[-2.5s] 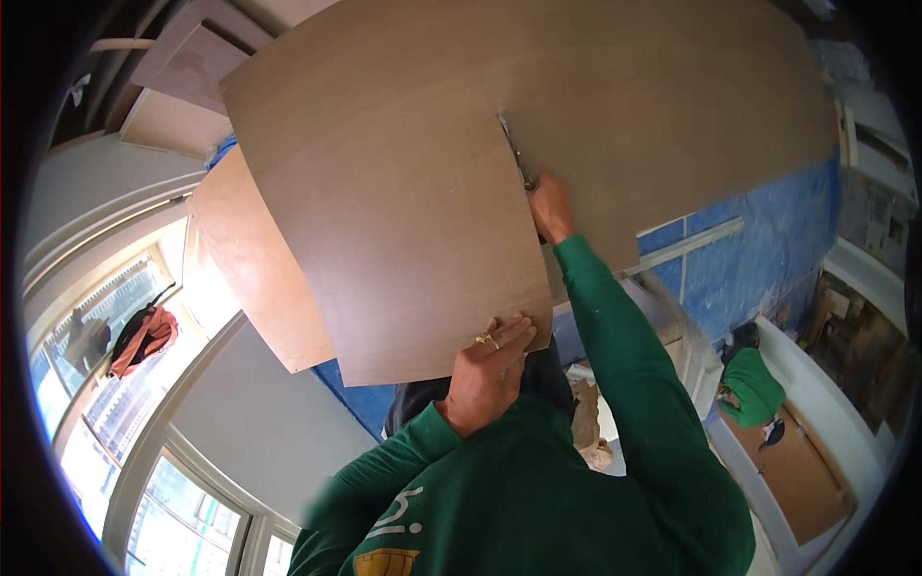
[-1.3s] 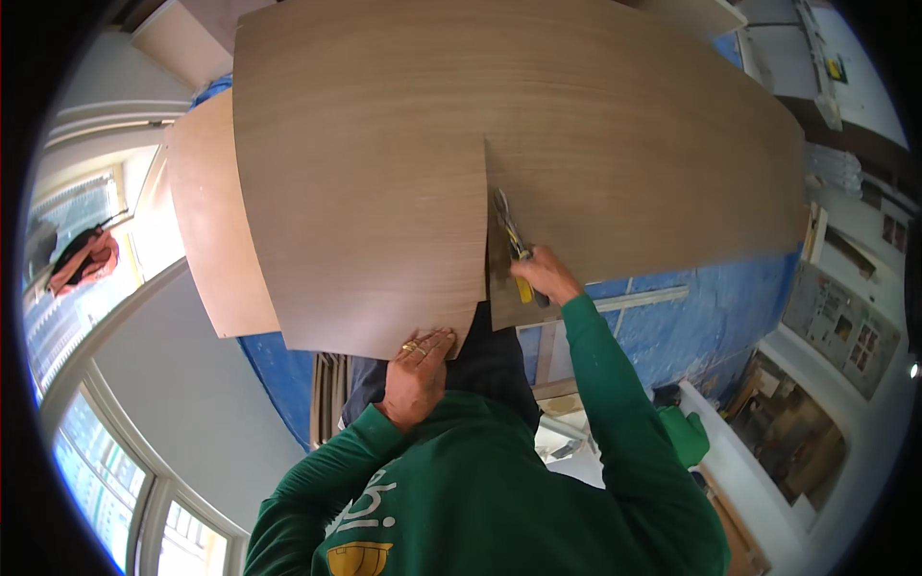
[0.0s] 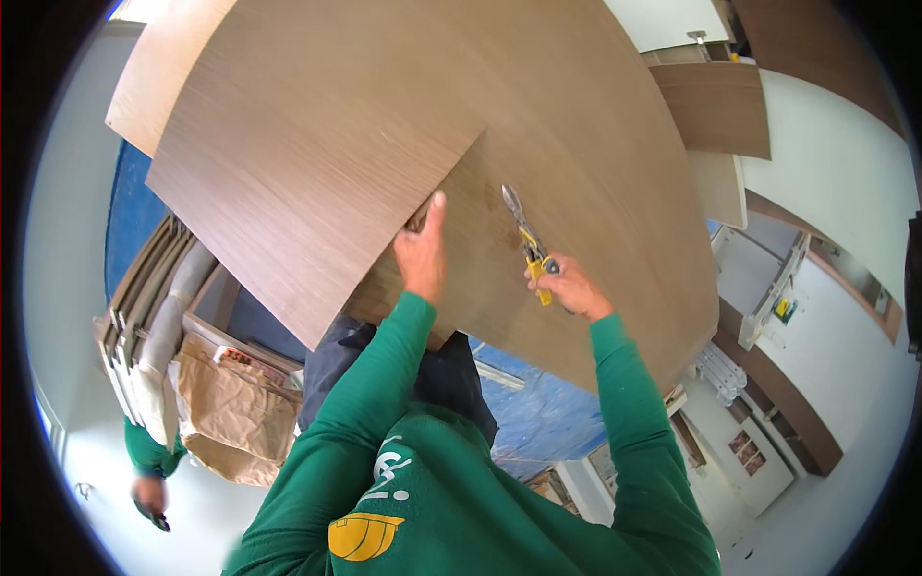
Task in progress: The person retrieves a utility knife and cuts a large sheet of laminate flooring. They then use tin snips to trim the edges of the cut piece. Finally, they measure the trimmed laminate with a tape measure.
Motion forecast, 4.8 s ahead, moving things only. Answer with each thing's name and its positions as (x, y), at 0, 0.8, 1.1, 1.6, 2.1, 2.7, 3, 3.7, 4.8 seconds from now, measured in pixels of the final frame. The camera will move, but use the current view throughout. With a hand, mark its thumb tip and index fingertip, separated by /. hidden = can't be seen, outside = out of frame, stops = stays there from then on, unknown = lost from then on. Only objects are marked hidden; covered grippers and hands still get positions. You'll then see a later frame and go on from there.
yellow-handled tin snips: (530, 245) (529, 170) (528, 168) (523, 167) (521, 168) (515, 164) (514, 165) (515, 164) (503, 153)
small brown laminate piece: (310, 166) (345, 156) (346, 158) (342, 155) (340, 153) (337, 149) (328, 145) (323, 153) (308, 149)
left hand: (440, 199)/(423, 213) (432, 163)/(450, 159) stops
right hand: (536, 283)/(533, 271) (556, 200)/(548, 199) (552, 197)/(544, 197) (545, 195)/(544, 193) (543, 197)/(544, 198) (538, 195)/(531, 182) (536, 191)/(529, 183) (534, 191)/(533, 183) (521, 181)/(521, 170)

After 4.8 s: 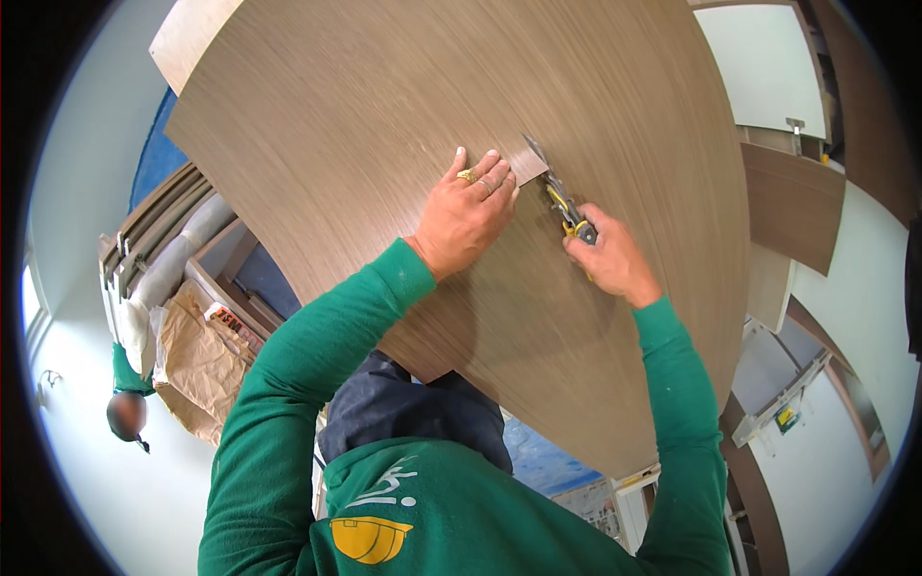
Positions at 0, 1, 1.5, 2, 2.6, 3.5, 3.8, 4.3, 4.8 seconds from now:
yellow-handled tin snips: (562, 203) (564, 193) (554, 181) (565, 184) (561, 175) (545, 152) (542, 141) (536, 131) (534, 119)
small brown laminate piece: (339, 141) (327, 132) (319, 139) (336, 116) (316, 111) (309, 94) (306, 88) (297, 87) (292, 80)
right hand: (572, 243)/(576, 228) (571, 228)/(577, 205) (562, 219)/(567, 197) (572, 220)/(574, 195) (561, 203)/(565, 182) (542, 190)/(550, 169) (543, 185)/(547, 159) (539, 175)/(542, 150) (534, 159)/(539, 135)

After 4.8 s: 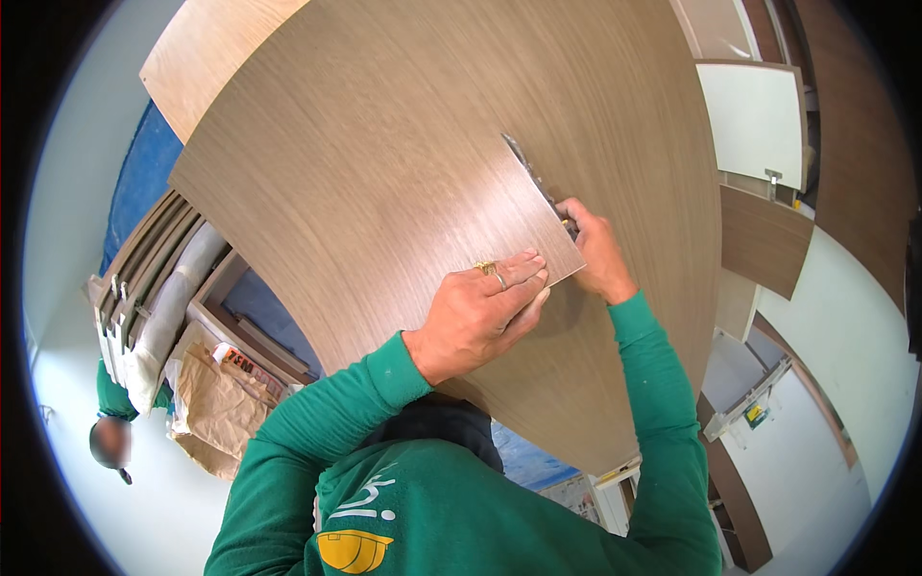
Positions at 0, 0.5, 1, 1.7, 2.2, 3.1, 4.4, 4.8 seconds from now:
yellow-handled tin snips: (552, 200) (545, 189) (536, 177) (531, 163) (528, 157) (520, 137) (498, 107) (478, 86)
small brown laminate piece: (354, 190) (353, 188) (352, 187) (344, 178) (342, 173) (329, 157) (290, 137) (291, 139)
left hand: (533, 299)/(544, 277) (534, 304)/(540, 284) (535, 307)/(539, 288) (532, 306)/(537, 287) (515, 312)/(529, 292) (516, 321)/(526, 294) (493, 303)/(514, 265) (463, 295)/(495, 264)
right hand: (550, 239)/(555, 215) (552, 222)/(550, 204) (540, 214)/(541, 192) (531, 200)/(537, 180) (522, 191)/(530, 170) (513, 174)/(524, 152) (495, 138)/(506, 127) (492, 139)/(504, 129)

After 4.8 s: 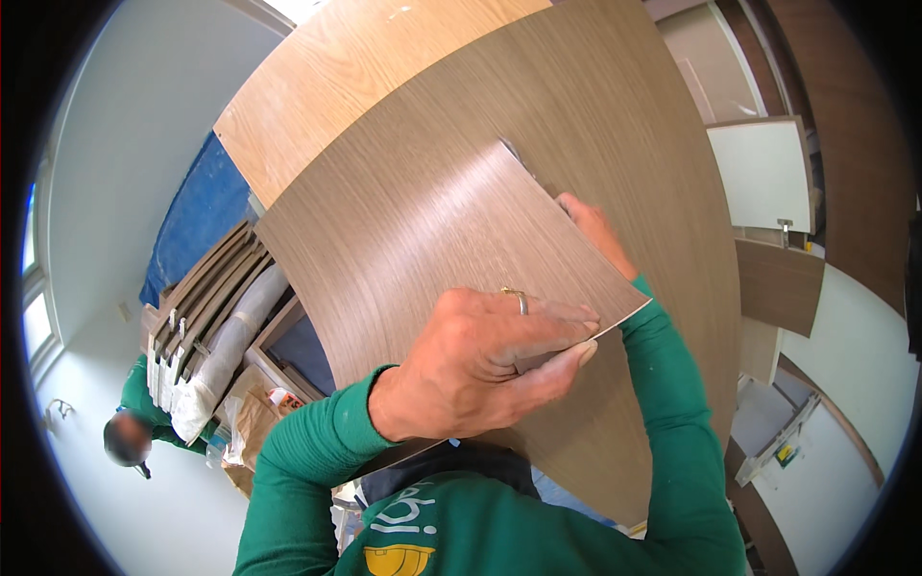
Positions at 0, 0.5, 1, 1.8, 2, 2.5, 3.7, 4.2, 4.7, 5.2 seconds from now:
yellow-handled tin snips: (534, 179) (534, 171) (526, 162) (517, 153) (515, 146) (504, 138) (500, 115) (487, 103) (480, 95) (473, 87)
small brown laminate piece: (432, 245) (424, 233) (420, 230) (400, 229) (401, 228) (399, 228) (395, 223) (376, 217) (370, 214) (369, 208)
left hand: (556, 358)/(578, 339) (541, 357)/(566, 337) (540, 360)/(567, 340) (526, 353)/(559, 336) (528, 366)/(559, 350) (522, 370)/(551, 349) (508, 390)/(527, 379) (487, 399)/(515, 381) (478, 407)/(517, 386) (478, 413)/(511, 394)
right hand: (548, 227)/(555, 216) (544, 211)/(552, 201) (540, 200)/(546, 195) (530, 188)/(546, 185) (527, 185)/(541, 182) (520, 181)/(539, 178) (515, 163)/(528, 165) (503, 152)/(526, 154) (497, 146)/(519, 147) (493, 138)/(516, 142)

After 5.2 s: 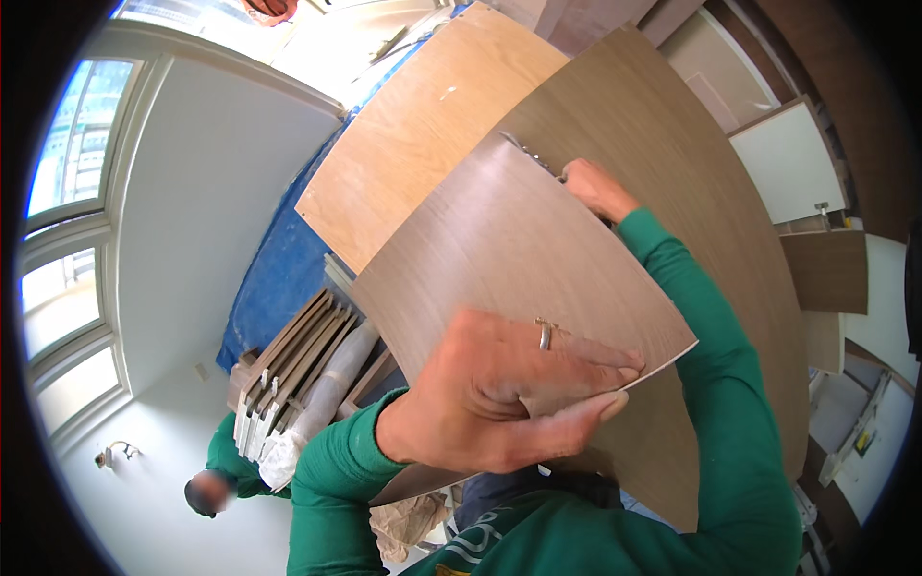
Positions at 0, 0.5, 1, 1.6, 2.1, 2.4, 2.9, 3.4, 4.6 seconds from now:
yellow-handled tin snips: (543, 163) (541, 162) (537, 158) (571, 329) (660, 419) (679, 436) (674, 439) stops
small brown laminate piece: (503, 274) (500, 274) (496, 278) (556, 341) (480, 414) (647, 553) outside outside outside
left hand: (592, 405)/(614, 387) (586, 409)/(611, 388) (584, 415)/(606, 398) (467, 402)/(470, 372) outside unknown
right hand: (556, 194)/(574, 193) (553, 188)/(569, 186) (552, 181)/(561, 179) (581, 374)/(588, 339) (647, 444)/(683, 429) (691, 453)/(669, 433) outside/(693, 564) outside outside

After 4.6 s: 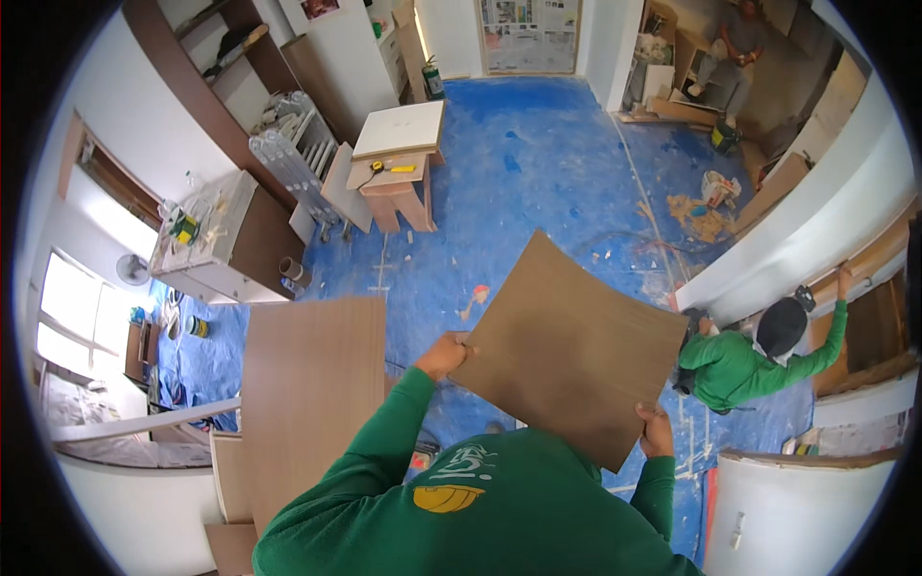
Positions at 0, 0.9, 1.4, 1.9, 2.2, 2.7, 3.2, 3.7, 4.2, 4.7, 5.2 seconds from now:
small brown laminate piece: (569, 350) (555, 169) (412, 30) (390, 116) (393, 134) (393, 134) (393, 134) (393, 134) hidden hidden hidden
left hand: (479, 347)/(483, 347) (496, 374)/(496, 378) (390, 193)/(392, 199) (543, 230)/(545, 239) (537, 206)/(542, 212) (520, 219)/(521, 233) (535, 248)/(543, 262) (536, 237)/(536, 238) (524, 213)/(525, 215) (572, 333)/(572, 333) (560, 383)/(561, 381)
right hand: (639, 408)/(637, 395) (569, 170)/(576, 173) (441, 24)/(445, 25) (426, 107)/(431, 115) (461, 150)/(469, 148) (471, 142)/(470, 144) (460, 163)/(458, 167) (423, 191)/(421, 195) (363, 290)/(363, 286) (406, 318)/(401, 316) (395, 362)/(393, 352)

